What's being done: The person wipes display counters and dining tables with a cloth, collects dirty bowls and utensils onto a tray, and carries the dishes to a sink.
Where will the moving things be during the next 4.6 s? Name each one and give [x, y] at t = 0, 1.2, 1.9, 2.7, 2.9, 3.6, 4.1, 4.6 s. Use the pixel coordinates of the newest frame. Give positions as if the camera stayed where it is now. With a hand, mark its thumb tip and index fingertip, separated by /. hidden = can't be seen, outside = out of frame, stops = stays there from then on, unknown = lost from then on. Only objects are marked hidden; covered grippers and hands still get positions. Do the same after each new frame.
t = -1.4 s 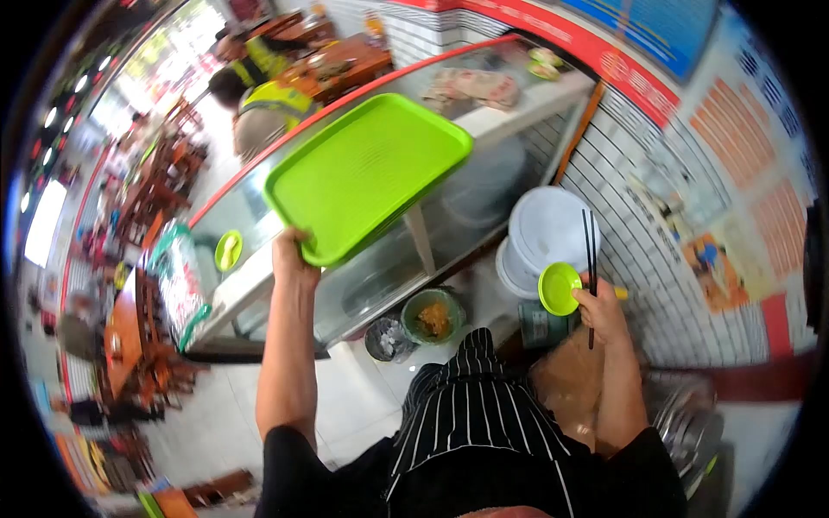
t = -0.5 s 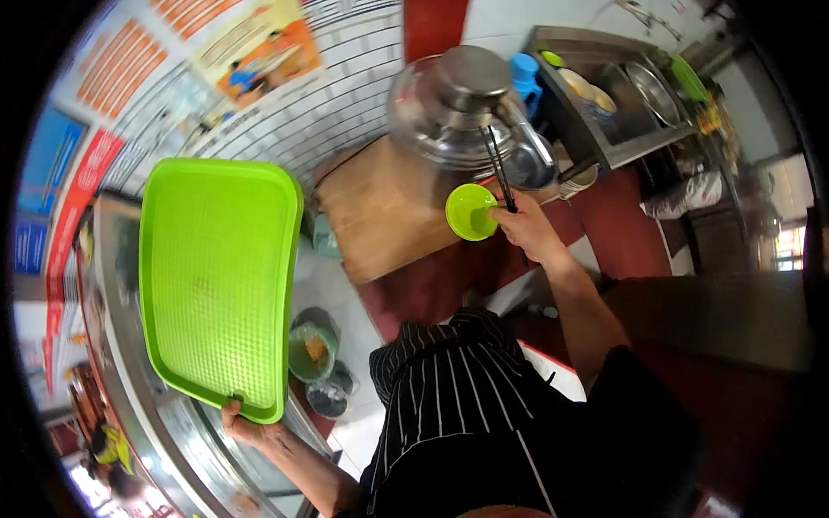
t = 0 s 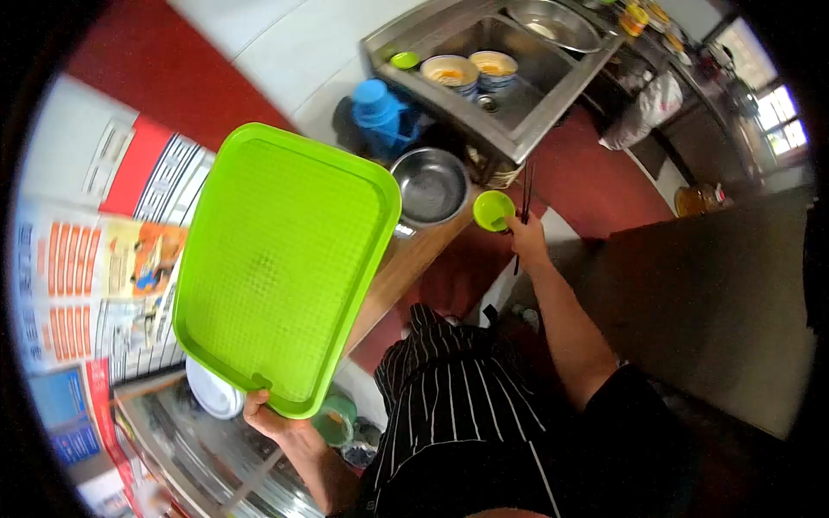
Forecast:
green plastic tray: [285, 265] [445, 84] [486, 55] [519, 101] [508, 139] [423, 410] [368, 498] outside
small green bowl: [494, 210] [419, 62] [416, 64] [416, 64] [416, 64] [416, 64] hidden hidden
pair of black chopsticks: [523, 215] [448, 34] hidden hidden hidden hidden hidden hidden
left hand: [264, 393]/[252, 356] [481, 103]/[448, 110] [510, 65]/[484, 69] [560, 166]/[510, 160] [540, 242]/[494, 228] [458, 425]/[448, 414] [432, 502]/[420, 493] outside
right hand: [508, 216]/[510, 216] [440, 39]/[442, 41] [548, 25]/[544, 27] [551, 67]/[533, 67] [560, 89]/[535, 80] [432, 404]/[409, 399] [332, 489]/[327, 484] outside

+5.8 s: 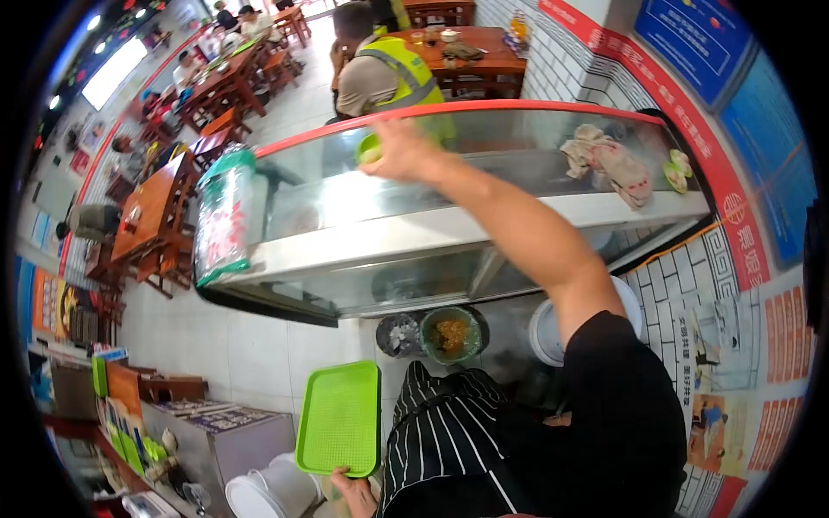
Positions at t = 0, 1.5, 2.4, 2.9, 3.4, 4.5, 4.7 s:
green plastic tray: [339, 418] [330, 443] [315, 438] [314, 426] [321, 415] [264, 414] [234, 412]
shallow green dish: [370, 149] [631, 156] [631, 156] [631, 156] [631, 156] hidden hidden
beige wiping cloth: [607, 162] [301, 224] [521, 158] [503, 187] [461, 188] [294, 237] [298, 263]
left hand: [345, 464]/[340, 449] [339, 486]/[329, 472] [323, 479]/[317, 465] [318, 471]/[313, 457] [320, 459]/[316, 444] [266, 444]/[265, 433] [236, 438]/[236, 429]
right hand: [365, 171]/[374, 125] [273, 264]/[257, 254] [513, 173]/[517, 161] [464, 188]/[484, 166] [434, 214]/[419, 185] [281, 258]/[261, 235] [280, 265]/[264, 241]

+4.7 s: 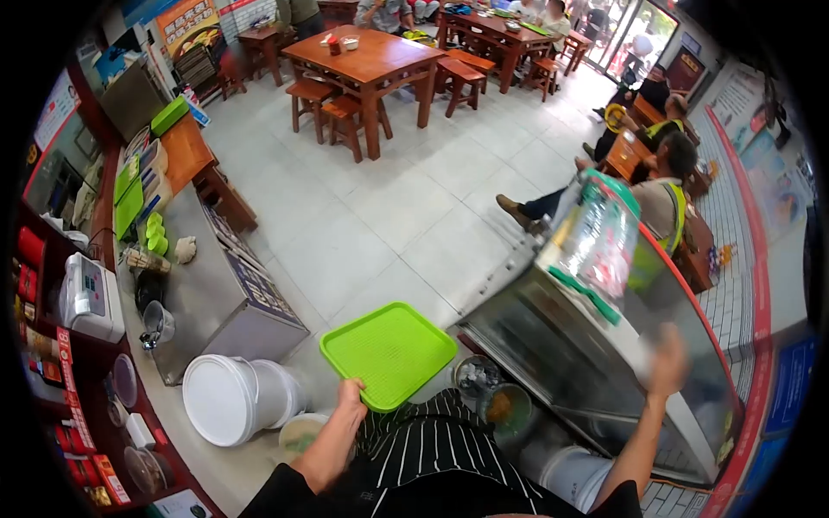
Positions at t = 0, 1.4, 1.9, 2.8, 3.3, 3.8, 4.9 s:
green plastic tray: [387, 355] [284, 109] [244, 70] [222, 51] [191, 68] [166, 81] [182, 77]
beige wiping cloth: [655, 355] [382, 165] [255, 73] [249, 53] [214, 64] [182, 80] [251, 58]
left hand: [364, 383]/[364, 369] [273, 138]/[278, 140] [235, 96]/[241, 93] [208, 68]/[209, 71] [180, 86]/[183, 88] [166, 92]/[163, 93] [183, 82]/[180, 83]
right hand: [665, 356]/[675, 334] [389, 151]/[385, 156] [259, 72]/[255, 68] [244, 52]/[244, 58] [212, 65]/[211, 67] [180, 79]/[181, 81] [249, 57]/[255, 58]

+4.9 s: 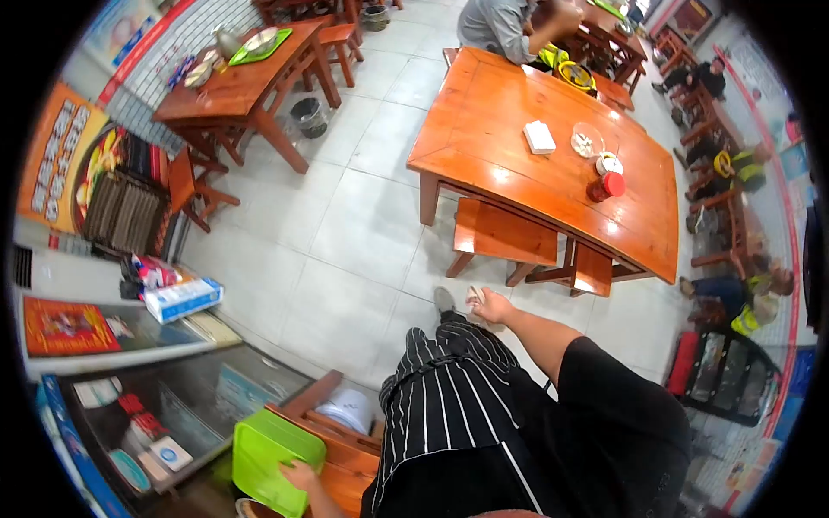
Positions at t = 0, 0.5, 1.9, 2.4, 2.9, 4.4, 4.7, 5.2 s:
green plastic tray: [276, 461] [277, 395] hidden hidden hidden hidden hidden hidden
beige wiping cloth: [475, 303] [516, 168] [528, 117] [518, 116] [517, 118] [531, 100] [534, 89] [475, 115]
white napkin holder: [539, 137] [539, 137] [539, 137] [539, 137] [539, 137] [567, 152] stops
left hand: [289, 459]/[276, 459] [311, 336]/[302, 349] [448, 82]/[445, 96] [442, 78]/[439, 91] [440, 80]/[437, 92] [437, 89]/[434, 102] stops
right hand: [475, 309]/[482, 297] [513, 165]/[519, 161] [529, 124]/[531, 108] [519, 123]/[522, 109] [518, 125]/[520, 111] [528, 110]/[533, 96] [532, 96]/[537, 85] [483, 119]/[472, 110]

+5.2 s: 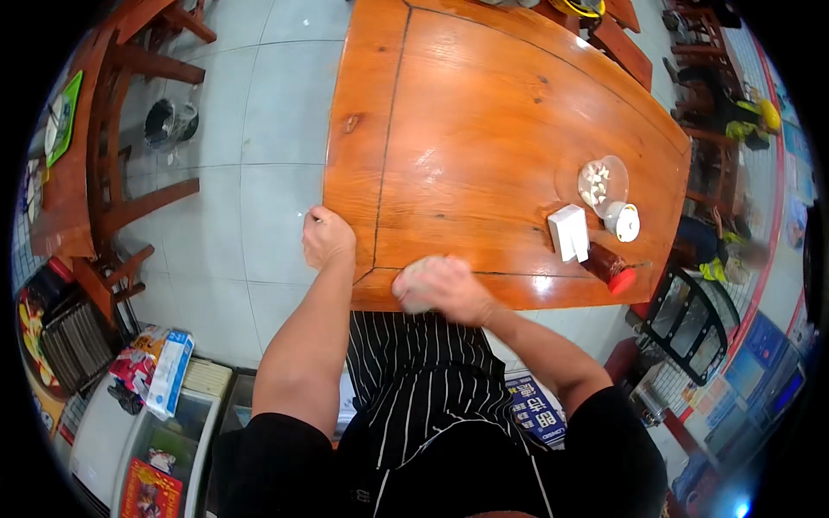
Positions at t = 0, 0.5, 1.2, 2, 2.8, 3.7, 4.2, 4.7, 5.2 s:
beige wiping cloth: [420, 284] [393, 226] [407, 205] [449, 170] [534, 198] [533, 198] [533, 197] [528, 198] [523, 198]
right hand: [437, 290]/[412, 276] [403, 247]/[385, 223] [417, 225]/[397, 195] [437, 206]/[437, 173] [513, 225]/[529, 197] stops

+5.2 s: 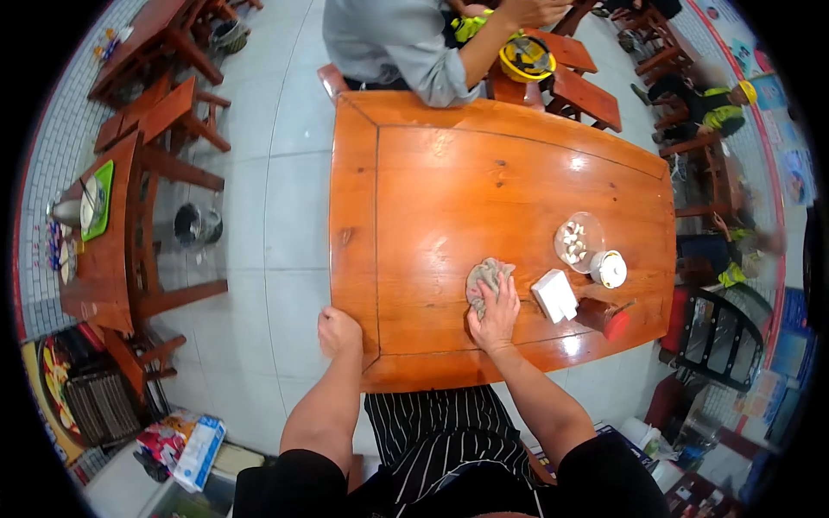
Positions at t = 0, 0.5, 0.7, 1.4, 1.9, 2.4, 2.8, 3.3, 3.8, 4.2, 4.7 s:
beige wiping cloth: [488, 284] [345, 204] [472, 169] [476, 237] [357, 135] [430, 223] [462, 306] [466, 236] [535, 230] [387, 340] [487, 301]
white napkin holder: [554, 297] [554, 297] [554, 297] [554, 297] [554, 297] [554, 297] [554, 297] [554, 297] [567, 290] [577, 289] [577, 289]
left hand: [325, 308]/[332, 315] [326, 307]/[335, 314] [324, 307]/[332, 314] [318, 307]/[327, 315] [321, 301]/[329, 310] [327, 306]/[334, 313] [333, 299]/[337, 305] [344, 297]/[348, 306] [320, 317]/[328, 322] [325, 311]/[332, 316] [328, 310]/[333, 315]
right hand: [474, 309]/[482, 282] [358, 226]/[346, 212] [465, 183]/[465, 169] [461, 252]/[461, 237] [371, 149]/[360, 137] [436, 245]/[431, 231] [470, 326]/[459, 311] [472, 259]/[468, 241] [519, 248]/[534, 224] [405, 363]/[391, 349] [478, 327]/[479, 304]

